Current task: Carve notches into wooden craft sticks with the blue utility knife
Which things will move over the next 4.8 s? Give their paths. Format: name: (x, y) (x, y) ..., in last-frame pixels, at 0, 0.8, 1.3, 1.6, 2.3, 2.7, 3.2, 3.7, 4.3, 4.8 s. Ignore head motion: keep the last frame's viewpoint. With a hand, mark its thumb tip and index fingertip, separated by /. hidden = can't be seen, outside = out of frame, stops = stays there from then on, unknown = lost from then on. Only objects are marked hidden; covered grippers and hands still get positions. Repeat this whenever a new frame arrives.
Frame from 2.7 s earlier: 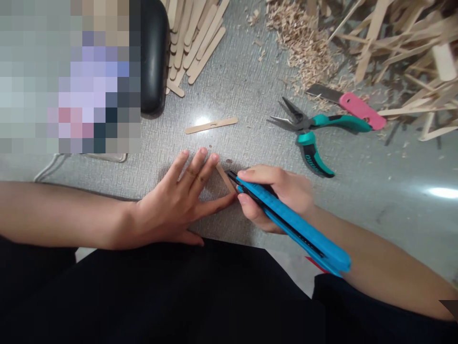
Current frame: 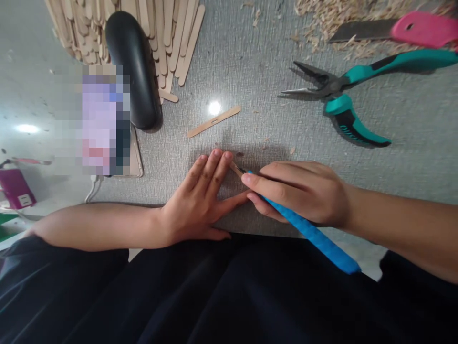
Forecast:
blue utility knife: (296, 220) (291, 222) (293, 223) (292, 221) (293, 223) (294, 225) (296, 227) (296, 228) (298, 232) (300, 235)
wooden craft stick: (238, 172) (245, 173) (245, 173) (242, 173) (246, 173) stops
left hand: (231, 237)/(260, 180) (230, 232)/(253, 177) (229, 231)/(254, 178) (231, 226)/(257, 177) stops
right hand: (248, 189)/(237, 191) (253, 188)/(241, 187) (251, 190)/(242, 184) (253, 189)/(242, 185) (255, 191)/(242, 187) (254, 192)/(244, 187) (255, 196)/(244, 190) (257, 197)/(245, 192) (258, 199)/(247, 192) (262, 200)/(251, 195)

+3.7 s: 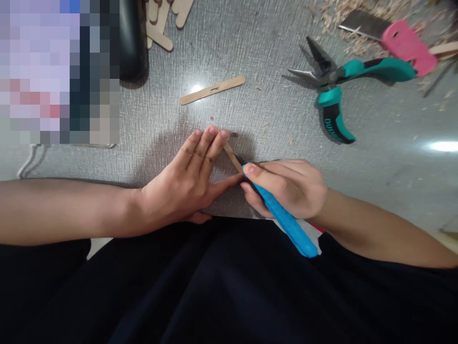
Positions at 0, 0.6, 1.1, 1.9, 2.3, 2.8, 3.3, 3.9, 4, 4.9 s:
blue utility knife: (280, 209) (281, 213) (282, 216) (310, 227) (276, 205) (274, 204) (278, 203) (282, 203) (283, 204) (285, 206)
wooden craft stick: (233, 159) (233, 158) (234, 160) (231, 152) (228, 151) (229, 154) (228, 155) (229, 156) stops
left hand: (213, 207)/(249, 161) (212, 208)/(253, 161) (211, 210)/(257, 162) (208, 215)/(245, 164) (212, 218)/(243, 165) (217, 218)/(242, 161) (218, 218)/(242, 162) (219, 211)/(249, 162) (220, 211)/(250, 162) (232, 193)/(226, 155)
right hand: (243, 181)/(236, 174) (245, 183)/(238, 174) (248, 184)/(241, 178) (258, 196)/(250, 192) (240, 178)/(231, 171) (241, 178)/(228, 171) (243, 178)/(231, 171) (240, 186)/(232, 167) (240, 191)/(233, 166) (243, 183)/(231, 170)

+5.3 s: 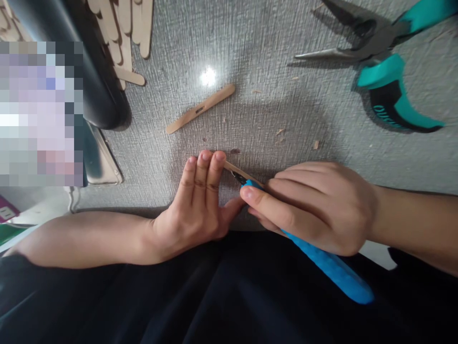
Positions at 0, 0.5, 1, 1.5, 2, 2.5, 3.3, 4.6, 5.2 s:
blue utility knife: (299, 238) (300, 238) (304, 241) (309, 244) (313, 247) (323, 241) (343, 239) (350, 242) (339, 259)
left hand: (244, 206)/(239, 170) (237, 209)/(235, 173) (240, 210)/(245, 174) (237, 210)/(250, 176) (237, 211)/(252, 177) (228, 220)/(259, 180) (242, 241)/(227, 193) (228, 200)/(227, 180) (213, 186)/(229, 178)
right hand: (250, 205)/(234, 193) (258, 206)/(239, 195) (259, 208)/(240, 195) (259, 210)/(243, 198) (261, 211)/(245, 198) (266, 206)/(250, 199) (265, 196)/(250, 190) (255, 191)/(248, 191) (249, 196)/(242, 202)

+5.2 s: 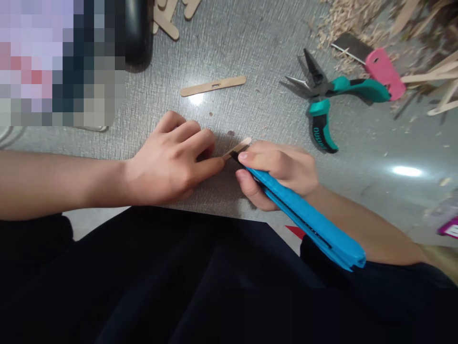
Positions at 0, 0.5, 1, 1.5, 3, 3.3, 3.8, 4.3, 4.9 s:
blue utility knife: (298, 209) (290, 204) (300, 200) (293, 204) (292, 208) (289, 208) (289, 208) (289, 209) (273, 221)
wooden craft stick: (230, 154) (230, 152) (230, 153) (223, 166) stops
left hand: (202, 163)/(216, 161) (208, 160)/(220, 162) (207, 162)/(220, 161) (217, 179)/(239, 149) (213, 177)/(246, 149) (211, 175)/(246, 151) (217, 175)/(245, 145) (210, 175)/(245, 149) (212, 176)/(245, 146)
right hand: (237, 170)/(233, 171) (237, 172)/(234, 171) (237, 172)/(237, 165) (236, 181)/(230, 181) (232, 182)/(229, 181) (234, 181)/(228, 183) (235, 181)/(231, 183) (236, 181)/(232, 185) (234, 192)/(232, 197)

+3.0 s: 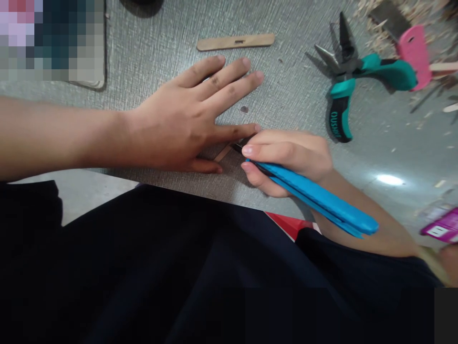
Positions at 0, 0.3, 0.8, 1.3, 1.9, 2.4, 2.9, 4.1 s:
blue utility knife: (305, 190) (301, 190) (302, 190) (302, 191) (280, 205) (269, 206) (270, 205) (275, 209)
left hand: (218, 159)/(257, 131) (216, 157)/(256, 133) (222, 157)/(255, 127) (214, 157)/(255, 131) (216, 158)/(255, 127) (216, 160)/(257, 130) (217, 165)/(260, 126) (228, 170)/(253, 131)
right hand: (239, 162)/(237, 160) (242, 161)/(237, 162) (243, 162)/(239, 163) (243, 162)/(241, 164) (240, 175)/(238, 179) (233, 171)/(227, 179) (232, 170)/(225, 176) (231, 178)/(227, 187)

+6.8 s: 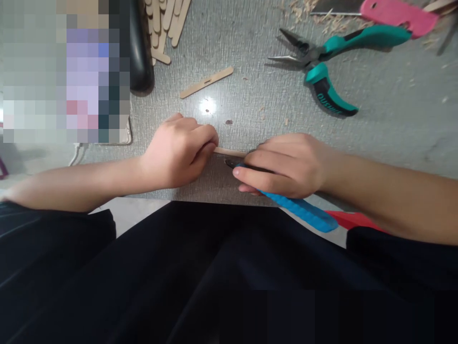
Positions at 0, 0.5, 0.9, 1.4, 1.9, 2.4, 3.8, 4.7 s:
blue utility knife: (281, 197) (275, 190) (274, 191) (276, 193) (280, 194) (286, 193) (303, 197) (278, 193)
right hand: (241, 181)/(233, 174) (236, 169)/(225, 167) (237, 171)/(221, 169) (232, 178)/(220, 171) (235, 176)/(221, 170) (239, 176)/(222, 171) (248, 186)/(232, 176) (231, 178)/(220, 173)

